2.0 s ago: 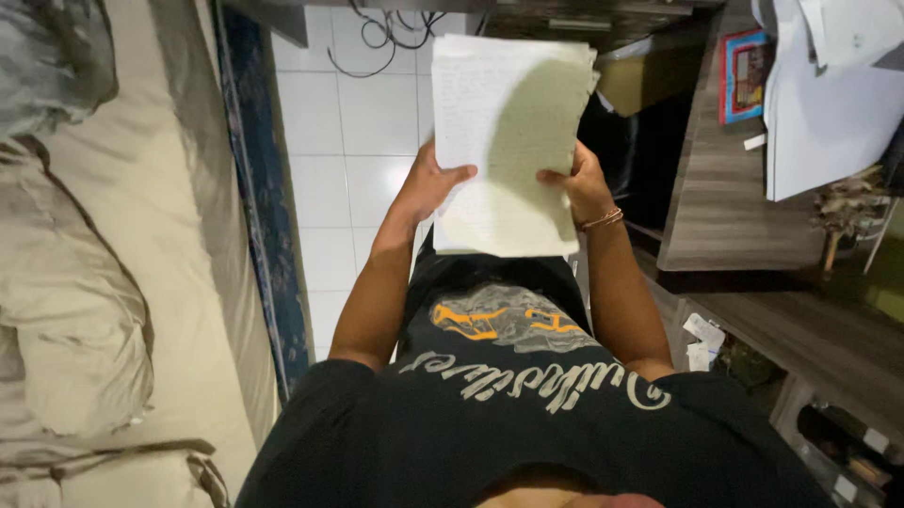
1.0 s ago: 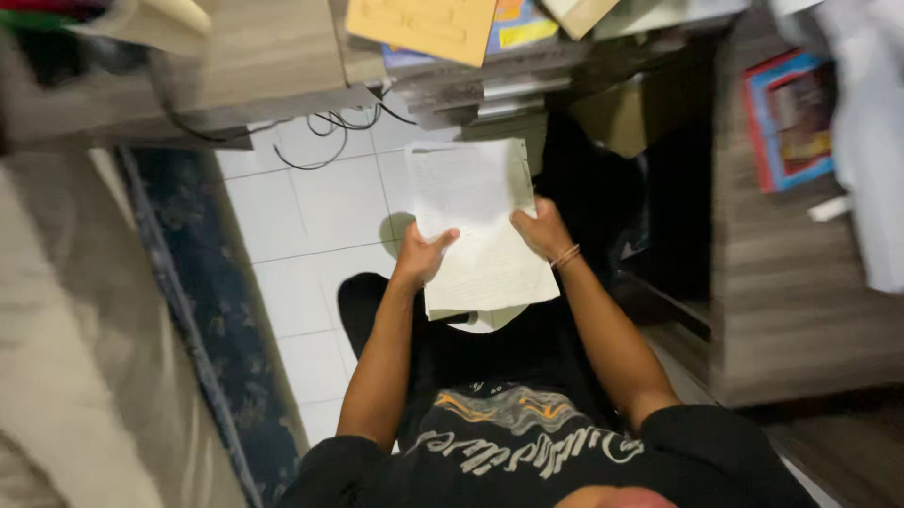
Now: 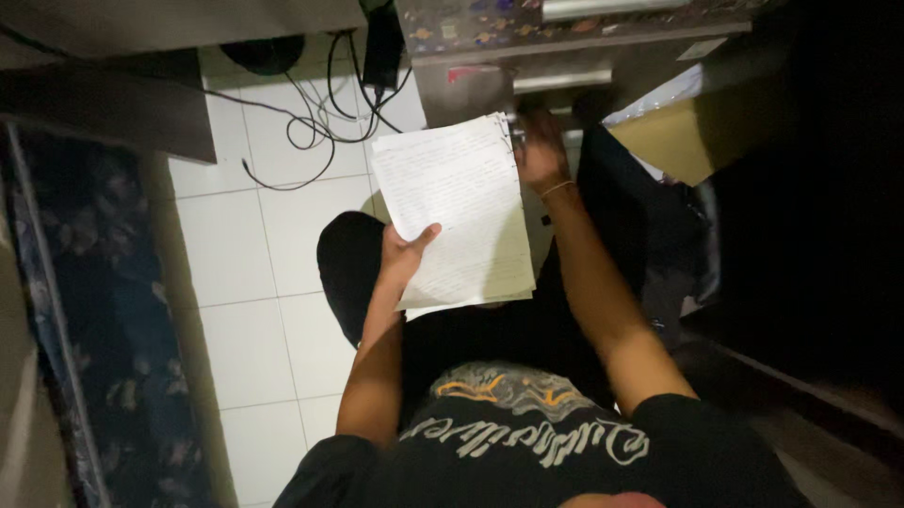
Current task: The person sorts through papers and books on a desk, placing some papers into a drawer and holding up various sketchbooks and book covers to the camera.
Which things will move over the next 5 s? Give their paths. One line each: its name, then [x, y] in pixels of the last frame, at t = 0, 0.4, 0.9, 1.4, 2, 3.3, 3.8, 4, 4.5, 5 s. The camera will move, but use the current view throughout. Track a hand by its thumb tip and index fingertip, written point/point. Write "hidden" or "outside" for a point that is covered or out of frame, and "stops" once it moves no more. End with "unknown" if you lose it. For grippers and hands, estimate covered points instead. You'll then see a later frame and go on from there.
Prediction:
stack of handwritten papers: [456, 214] [459, 217] [445, 226] [411, 237] [536, 184] [553, 152] [545, 160] [545, 164] [537, 138] [537, 138]
wooden drawer with silver handle: [562, 73] [562, 73] [560, 86] [594, 190] [592, 249] [592, 249] [592, 249] [592, 249] [583, 174] [566, 96]
left hand: [440, 226]/[430, 212] [443, 226]/[435, 215] [432, 232]/[423, 217] [390, 252]/[383, 225] [493, 210]/[474, 130] [546, 251]/[574, 190] [559, 270]/[567, 209] [555, 263]/[556, 195] [518, 198]/[527, 163] [495, 136]/[516, 93]
right hand: [520, 145]/[522, 114] [519, 137]/[527, 117] [542, 131]/[544, 99] [553, 243]/[555, 227] [618, 205]/[640, 135] [593, 154]/[598, 57] [601, 135]/[622, 42] [589, 169]/[609, 91] [570, 196]/[573, 141] [558, 99]/[579, 76]

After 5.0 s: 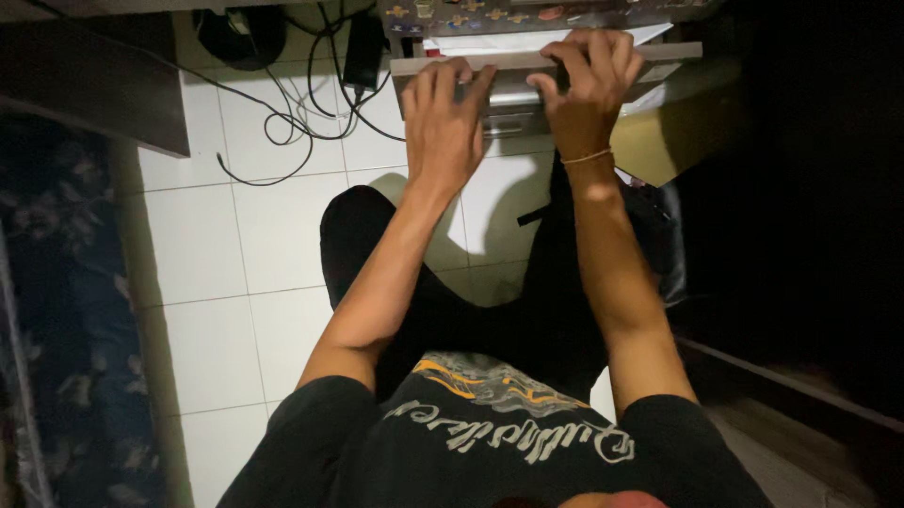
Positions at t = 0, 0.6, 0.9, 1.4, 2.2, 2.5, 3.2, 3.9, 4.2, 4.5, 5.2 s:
wooden drawer with silver handle: [537, 68] [541, 46] hidden hidden hidden hidden hidden hidden hidden hidden hidden
left hand: [471, 108]/[491, 64] [497, 111]/[476, 41] [502, 43]/outside unknown
right hand: [531, 76]/[550, 52] [512, 63]/[534, 44] outside unknown

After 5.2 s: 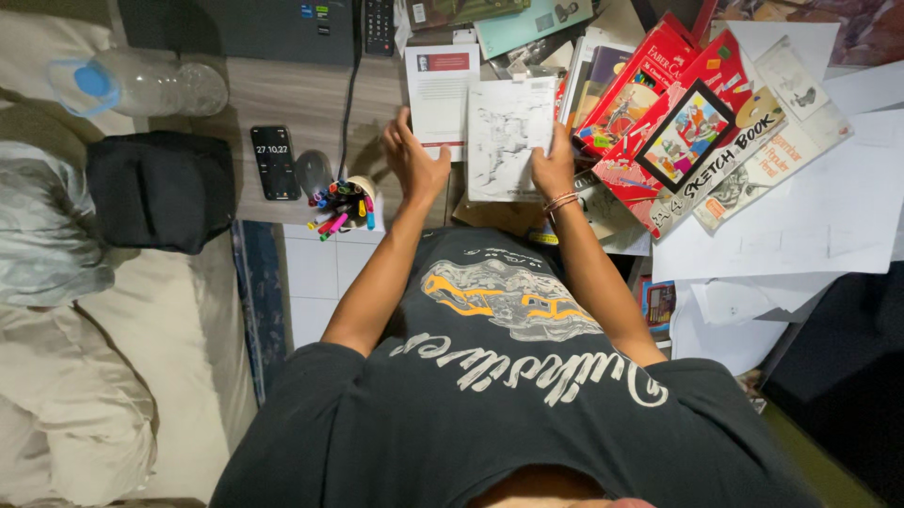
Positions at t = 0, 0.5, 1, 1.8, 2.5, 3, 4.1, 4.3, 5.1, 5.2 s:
plastic-wrapped white sketch pad: [508, 138] [500, 160] [480, 184] stops
white Nietzsche paperback: [441, 102] [443, 88] [447, 73] [440, 127] [443, 135] [443, 135] [429, 131] [431, 125] [480, 110] [489, 110]
red Faber-Castell pencil box: [633, 87] [633, 87] [633, 87] [634, 92] [629, 86] [557, 122] [368, 74] [376, 94] [398, 113] [403, 115]
left hand: [444, 147]/[404, 111] [483, 112]/[415, 69] [486, 86]/[411, 45] [490, 131]/[440, 68] [590, 124]/[579, 110] [544, 148]/[542, 130] [338, 95]/[337, 62] [348, 108]/[345, 84] [376, 131]/[382, 109] [380, 133]/[386, 112]
right hand: [536, 144]/[540, 118] [523, 184]/[534, 170] [523, 208]/[533, 198] [581, 147]/[622, 103] [574, 163]/[596, 127] [529, 206]/[540, 179] [428, 138]/[467, 84] [430, 139]/[469, 77] [519, 106]/[536, 67] [529, 106]/[548, 69]

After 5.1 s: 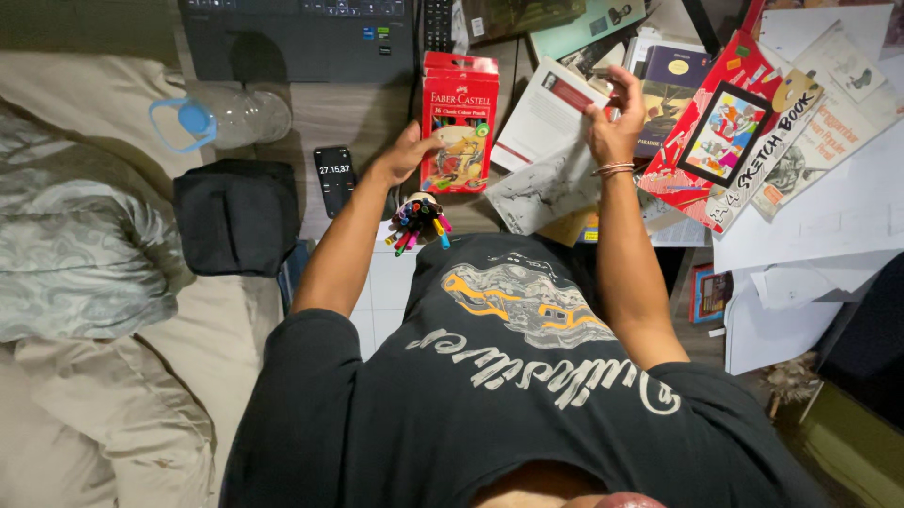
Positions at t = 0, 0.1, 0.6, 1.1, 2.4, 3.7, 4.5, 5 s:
white Nietzsche paperback: [548, 116] [556, 115] [564, 116] [592, 116] [547, 178] [529, 115] [604, 85] [531, 47]
green 1984 book: [520, 17] [520, 17] [520, 17] [520, 17] [520, 17] outside [578, 135] [559, 115]
left hand: [443, 144]/[447, 122] [447, 144]/[450, 124] [446, 158]/[427, 147] [517, 188]/[507, 147] [554, 183]/[547, 152] [518, 123]/[504, 107] [538, 129]/[564, 119] [572, 114]/[563, 92]
right hand: [589, 109]/[609, 70] [598, 109]/[620, 72] [605, 112]/[626, 91] [635, 126]/[656, 102] [560, 162]/[549, 163] outside [569, 133]/[585, 93] [592, 83]/[574, 84]

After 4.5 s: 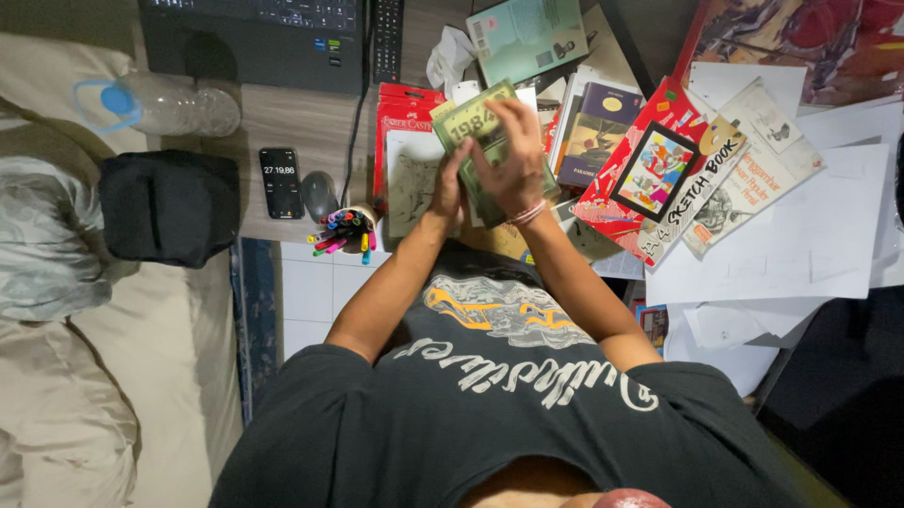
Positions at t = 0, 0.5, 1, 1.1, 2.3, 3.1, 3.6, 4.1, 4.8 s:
white Nietzsche paperback: [520, 106] [447, 62] [432, 84] [431, 85] hidden [530, 185] [534, 194] hidden hidden
green 1984 book: [487, 148] [483, 133] [472, 144] [471, 147] [431, 160] [526, 200] [529, 207] hidden hidden
teal The Plague book: [527, 38] [527, 38] [530, 30] [527, 30] [485, 185] [520, 221] [528, 229] [514, 202] [507, 194]
left hand: [454, 141]/[484, 135] [484, 129]/[478, 108] [469, 139]/[464, 128] [467, 138]/[461, 131] [446, 171]/[477, 170] [515, 211]/[512, 177] [516, 223]/[510, 187] [516, 213]/[511, 172] [504, 196]/[496, 179]
right hand: [469, 143]/[481, 105] [520, 107]/[509, 108] [529, 59]/[542, 67] [524, 58]/[538, 68] [481, 194]/[507, 164] [521, 227]/[546, 190] [525, 214]/[541, 197] [545, 172]/[542, 168] [557, 165]/[639, 131]

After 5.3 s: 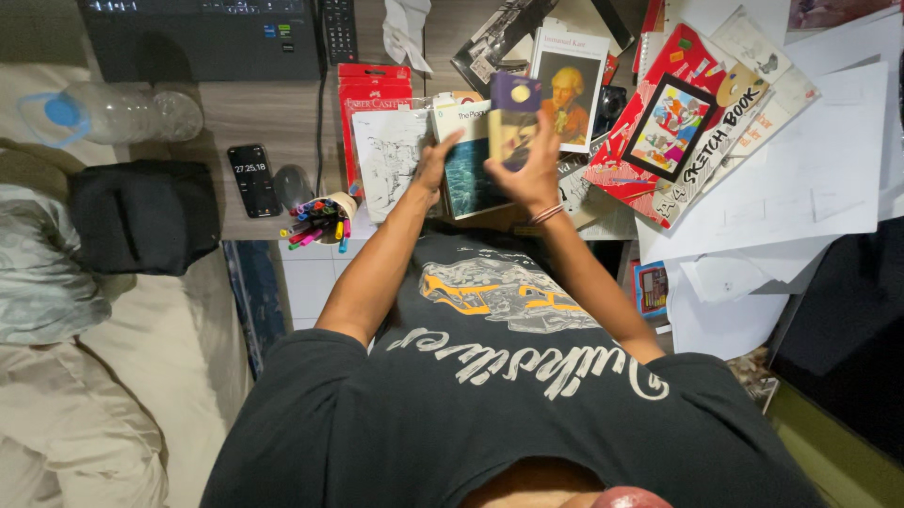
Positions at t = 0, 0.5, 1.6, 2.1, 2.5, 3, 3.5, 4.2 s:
white Nietzsche paperback: hidden hidden hidden hidden hidden hidden [475, 129] [471, 93]
green 1984 book: hidden hidden hidden hidden hidden hidden [477, 146] [474, 110]
teal The Plague book: [469, 162] [441, 138] [436, 143] hidden hidden hidden [477, 168] [476, 126]
purple Paradise Lost book: [514, 124] [480, 164] [473, 167] [443, 153] [439, 149] [455, 164] [476, 183] [476, 142]
white Immanuel Kant book: [568, 90] [565, 88] [528, 96] [471, 136] [470, 139] [482, 159] [474, 194] [470, 159]
left hand: [468, 140]/[467, 142] [477, 161]/[474, 148] [471, 160]/[470, 153] [460, 148]/[461, 137] [475, 162]/[469, 142] [484, 184]/[463, 113] [469, 189]/[451, 126] [467, 180]/[445, 110]
right hand: [490, 164]/[549, 108] [518, 127]/[574, 88] [551, 138]/[562, 88] [468, 188]/[467, 149] [478, 158]/[515, 117] [488, 178]/[507, 121] [473, 183]/[506, 125] [480, 161]/[499, 117]

